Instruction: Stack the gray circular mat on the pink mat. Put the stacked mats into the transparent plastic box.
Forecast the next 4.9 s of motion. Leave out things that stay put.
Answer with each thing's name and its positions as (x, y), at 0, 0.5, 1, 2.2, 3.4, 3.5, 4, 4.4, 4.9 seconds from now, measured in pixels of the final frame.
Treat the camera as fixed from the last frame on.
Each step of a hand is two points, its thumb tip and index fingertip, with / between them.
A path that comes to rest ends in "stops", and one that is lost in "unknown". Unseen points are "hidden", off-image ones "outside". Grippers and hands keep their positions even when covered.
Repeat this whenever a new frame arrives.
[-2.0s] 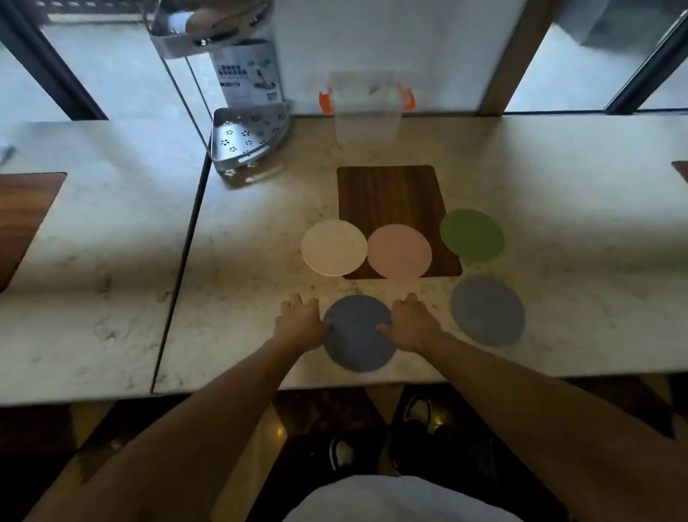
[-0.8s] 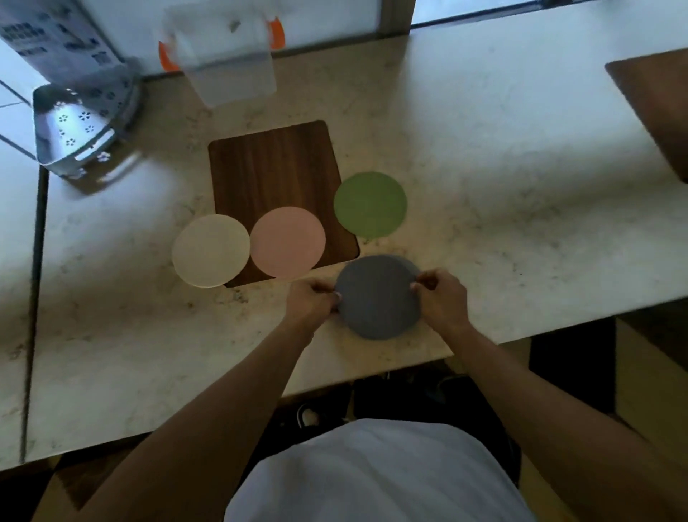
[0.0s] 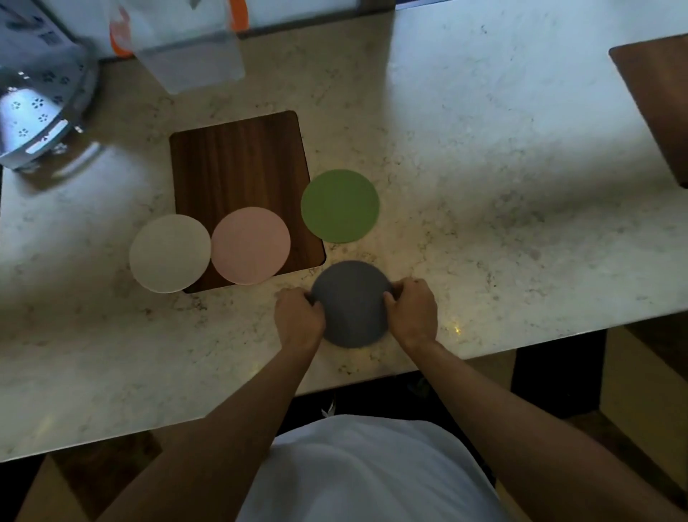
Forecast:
dark gray round mat: (351, 303) (338, 301) (259, 260) (249, 245) (311, 209) (326, 206) (339, 204) (339, 206) (329, 214)
left hand: (315, 302)/(316, 304) (295, 298)/(298, 294) (219, 273)/(221, 268) (215, 269)/(221, 266) (278, 217)/(276, 212) (293, 210)/(291, 204) (303, 207)/(310, 205) (303, 207)/(306, 208) (291, 209)/(292, 211)
right hand: (387, 290)/(393, 290) (366, 280)/(372, 278) (286, 232)/(293, 228) (267, 211)/(270, 207) (338, 184)/(343, 184) (355, 181)/(360, 182) (371, 186)/(372, 186) (370, 189)/(374, 190) (356, 195)/(359, 196)

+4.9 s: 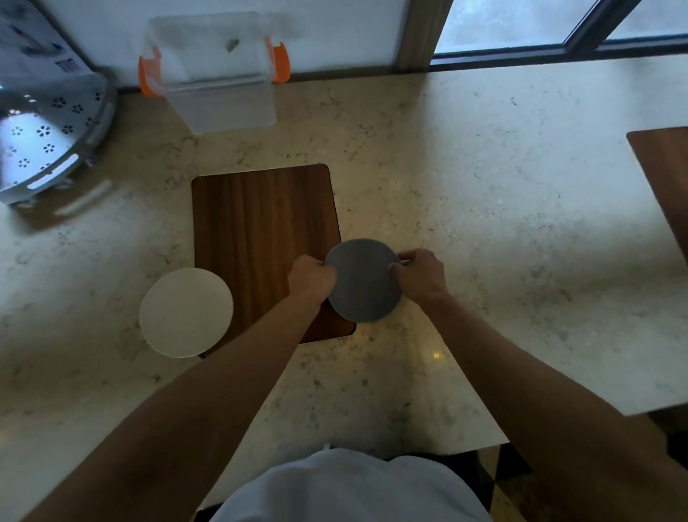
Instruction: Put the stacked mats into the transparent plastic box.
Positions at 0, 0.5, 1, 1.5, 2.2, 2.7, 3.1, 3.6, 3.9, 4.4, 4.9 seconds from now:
dark gray round mat: (363, 280) (222, 305) (179, 312) (182, 313) (179, 314) (192, 297) (216, 197) (185, 22) (185, 0) (209, 37) (209, 44)
left hand: (323, 272)/(326, 276) (173, 297)/(181, 303) (131, 311)/(142, 309) (132, 314)/(149, 312) (137, 311)/(146, 320) (151, 290)/(160, 290) (177, 198)/(177, 199) (139, 34)/(141, 19) (142, 19)/(152, 12) (167, 47)/(173, 44) (170, 42)/(167, 40)
right hand: (392, 263)/(393, 262) (254, 279)/(256, 278) (214, 284)/(218, 284) (218, 289)/(226, 295) (221, 296)/(222, 308) (225, 278)/(225, 279) (255, 185)/(267, 192) (235, 16)/(235, 14) (239, 8)/outside (250, 34)/(250, 31) (246, 31)/(250, 28)

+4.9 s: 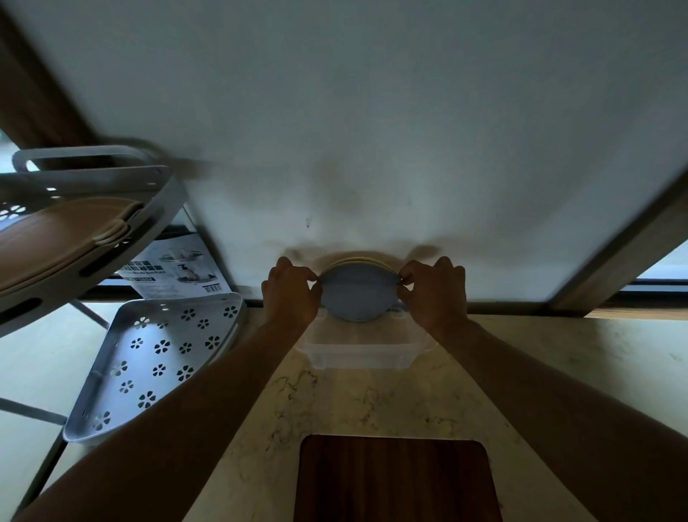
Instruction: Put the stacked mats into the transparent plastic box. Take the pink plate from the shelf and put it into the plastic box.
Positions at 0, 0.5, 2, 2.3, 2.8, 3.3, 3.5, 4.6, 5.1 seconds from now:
dark gray round mat: (360, 292) (352, 292) (346, 306) (346, 306) (346, 306) hidden hidden hidden hidden
pink plate with hanging loop: (56, 242) (56, 242) (57, 235) (37, 223) (135, 235) (339, 353) (353, 324) (364, 289) (364, 290)
left hand: (317, 281)/(313, 276) (292, 277)/(285, 275) outside outside outside (228, 324)/(232, 308) (266, 313)/(270, 303) (326, 267)/(330, 263) (330, 273)/(330, 261)
right hand: (401, 279)/(403, 274) (378, 275)/(383, 271) (48, 266)/(52, 279) outside outside/(10, 162) (337, 323)/(343, 312) (384, 293)/(388, 286) (397, 263)/(395, 266) (393, 272)/(395, 257)

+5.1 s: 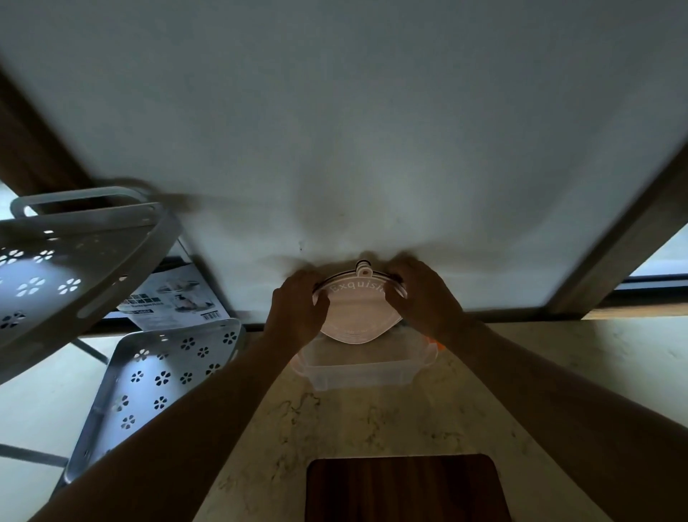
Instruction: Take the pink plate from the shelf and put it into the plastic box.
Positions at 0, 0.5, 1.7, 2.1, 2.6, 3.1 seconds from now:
right hand: (387, 288)/(388, 273) (383, 293)/(389, 279) (385, 291)/(389, 281) (383, 287)/(389, 278) (384, 296)/(388, 286) (386, 300)/(389, 288)

